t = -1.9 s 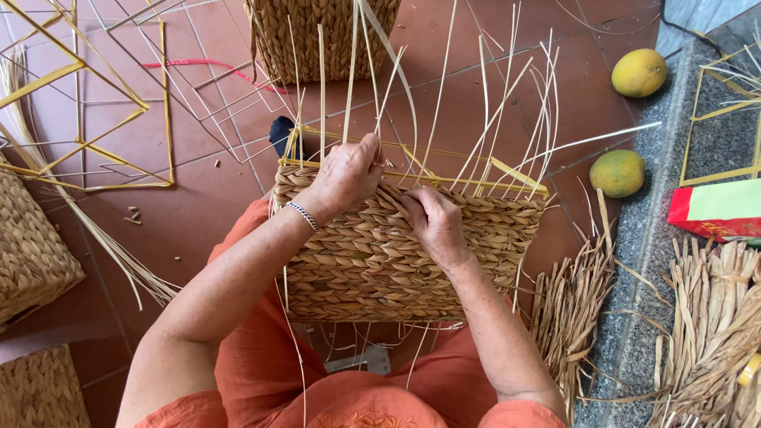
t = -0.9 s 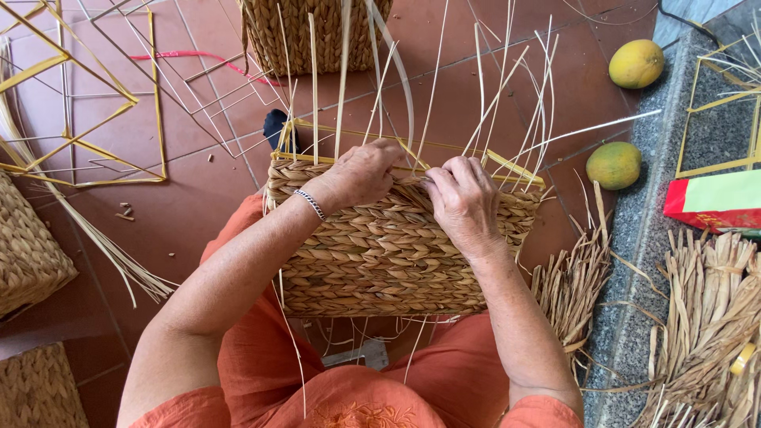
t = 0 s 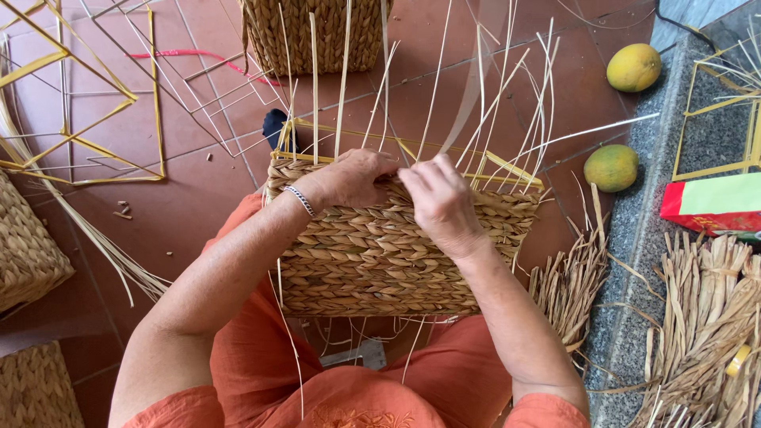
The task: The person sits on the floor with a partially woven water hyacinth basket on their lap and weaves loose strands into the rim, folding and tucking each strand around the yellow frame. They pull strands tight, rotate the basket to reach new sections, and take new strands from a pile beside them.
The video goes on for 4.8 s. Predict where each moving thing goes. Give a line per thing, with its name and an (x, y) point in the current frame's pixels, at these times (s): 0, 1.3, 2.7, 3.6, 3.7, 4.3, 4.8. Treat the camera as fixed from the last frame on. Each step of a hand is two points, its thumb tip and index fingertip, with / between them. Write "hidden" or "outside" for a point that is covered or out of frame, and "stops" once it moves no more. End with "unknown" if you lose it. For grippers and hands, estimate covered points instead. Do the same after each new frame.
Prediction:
partially woven water hyacinth basket with yellow frame: (398, 238) (393, 242) (393, 240) (390, 247) (384, 252) (378, 249) (364, 252)
thin dried water hyacinth strand: hidden hidden hidden hidden hidden (492, 306) (480, 287)
left hand: (386, 192)/(395, 179) (382, 152)/(381, 146) (400, 184)/(415, 179) (398, 188)/(398, 182) (400, 185)/(400, 179) (355, 201)/(355, 197) (322, 202)/(320, 197)
right hand: (408, 177)/(405, 173) (451, 227)/(449, 233) (435, 176)/(433, 174) (435, 195)/(447, 197) (430, 210)/(442, 212) (536, 288)/(537, 284) (504, 284)/(507, 281)

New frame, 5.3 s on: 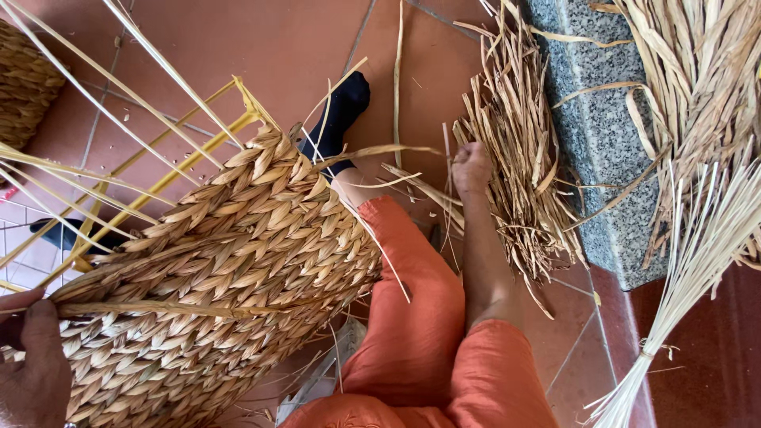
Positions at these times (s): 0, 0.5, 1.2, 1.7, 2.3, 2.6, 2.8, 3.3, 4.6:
partially woven water hyacinth basket with yellow frame: (196, 291) (197, 291) (167, 288) (147, 324) (150, 306) (160, 303) (176, 288) (180, 284) (178, 279)
thin dried water hyacinth strand: (386, 149) (378, 139) (400, 108) (100, 278) (139, 214) hidden hidden hidden hidden
left hand: (43, 322)/(40, 312) (43, 323)/(42, 312) (60, 286)/(50, 285) (61, 270)/(41, 275) (94, 286)/(73, 286) (62, 223)/(37, 214) (66, 207)/(48, 200) (96, 205)/(76, 202) (121, 202)/(136, 187)
right hand: (459, 144)/(463, 144) (422, 125)/(424, 119) (402, 115)/(394, 97) (174, 230)/(163, 221) (84, 238)/(88, 229) (134, 245)/(129, 228) (230, 257)/(229, 232) (140, 242)/(114, 253) (91, 230)/(85, 217)

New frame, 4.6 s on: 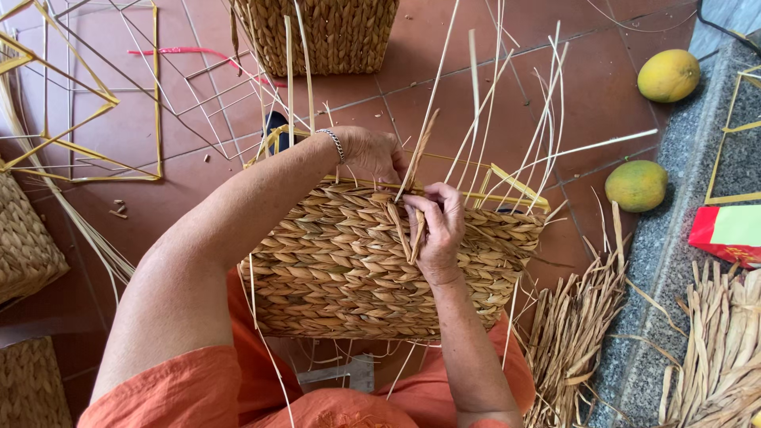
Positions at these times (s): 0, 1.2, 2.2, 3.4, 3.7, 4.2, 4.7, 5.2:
partially woven water hyacinth basket with yellow frame: (386, 259) (384, 264) (374, 265) (373, 269) (372, 266) (379, 262) stops
left hand: (399, 194)/(404, 192) (402, 188)/(395, 183) (398, 189)/(409, 178) (435, 207)/(452, 191) (466, 184)/(469, 172) (415, 125)/(422, 117) (399, 195)/(415, 182) (417, 191)/(416, 189)
right hand: (401, 203)/(409, 196) (423, 173)/(418, 167) (434, 187)/(445, 194) (457, 200)/(470, 201) (454, 209)/(454, 197) (446, 190)/(445, 187) (442, 182)/(441, 186) (455, 240)/(460, 249)

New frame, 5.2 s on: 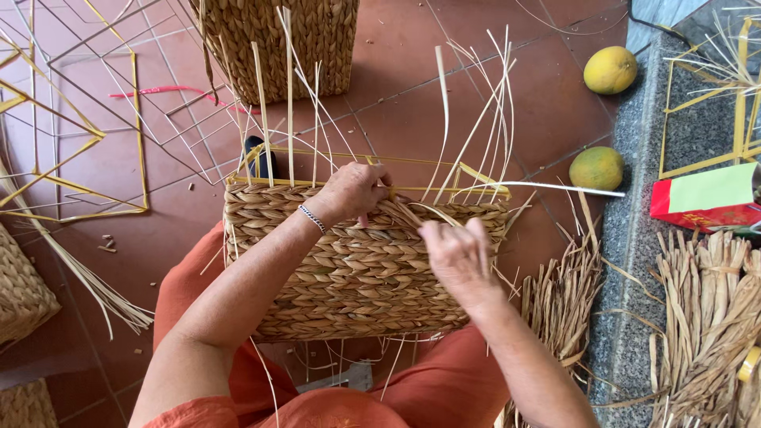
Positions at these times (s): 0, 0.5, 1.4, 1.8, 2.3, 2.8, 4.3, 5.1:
partially woven water hyacinth basket with yellow frame: (363, 258) (348, 272) (365, 269) (364, 270) (361, 272) (366, 274) (359, 267) (357, 266)
flat brown water hyacinth strand: hidden hidden (499, 388) (499, 388) (524, 312) (506, 249) (429, 216) hidden
left hand: (387, 189)/(387, 188) (380, 204)/(383, 194) (349, 219)/(356, 217) (354, 219)/(357, 217) (352, 220)/(357, 217) (372, 225)/(390, 211) (388, 203)/(406, 188) (395, 210)/(401, 198)
right hand: (428, 230)/(434, 237) (503, 242)/(520, 252) (471, 296)/(475, 291) (469, 304)/(474, 300) (522, 312)/(521, 306) (525, 261)/(527, 256) (426, 219)/(427, 208) (426, 205)/(427, 190)

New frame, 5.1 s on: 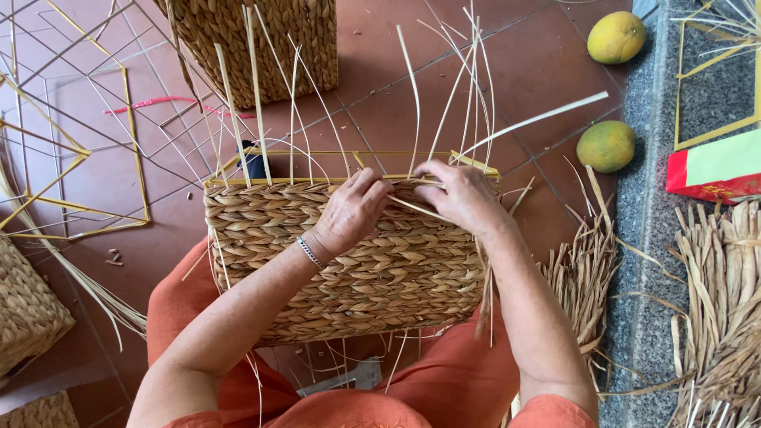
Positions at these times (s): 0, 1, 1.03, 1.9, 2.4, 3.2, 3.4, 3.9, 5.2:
left hand: (383, 198)/(389, 185) (377, 175)/(375, 137) (377, 176)/(373, 131) (396, 208)/(412, 188) (414, 215)/(408, 203) (384, 212)/(393, 203) (400, 184)/(397, 176) (403, 185)/(405, 177) (398, 220)/(412, 204)
right hand: (416, 190)/(417, 174) (473, 215)/(485, 199) (471, 217)/(487, 200) (437, 202)/(445, 195) (444, 195)/(450, 194) (411, 187)/(432, 186) (423, 198)/(436, 196) (422, 220)/(430, 202) (432, 188)/(453, 190)

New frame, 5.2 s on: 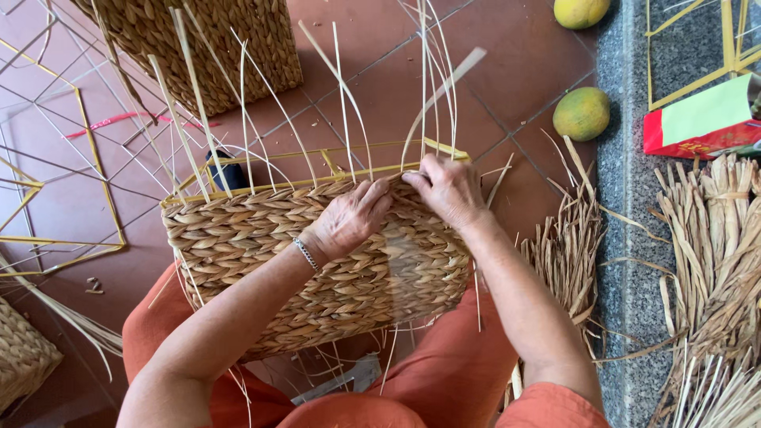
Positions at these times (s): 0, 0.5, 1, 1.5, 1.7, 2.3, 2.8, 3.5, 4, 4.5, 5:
partially woven water hyacinth basket with yellow frame: (319, 262) (317, 264) (319, 264) (319, 262) (318, 261) (319, 261) (330, 260) (315, 249) (313, 260) (325, 276) (338, 268)
left hand: (374, 211)/(385, 194) (385, 166)/(373, 124) (396, 168)/(401, 165) (407, 201)/(412, 176) (423, 186)/(406, 178) (390, 189)/(392, 182) (281, 187)/(267, 161) (160, 201)/(183, 213) (204, 213)/(182, 193) (356, 220)/(358, 215) (347, 219)/(350, 214)
right hand: (404, 175)/(426, 174) (448, 188)/(456, 191) (424, 210)/(429, 199) (431, 177)/(434, 171) (440, 181)/(440, 174) (417, 178)/(436, 178) (450, 180)/(470, 182) (449, 200)/(466, 205) (437, 200)/(450, 201) (503, 272)/(502, 271) (532, 296)/(543, 272)

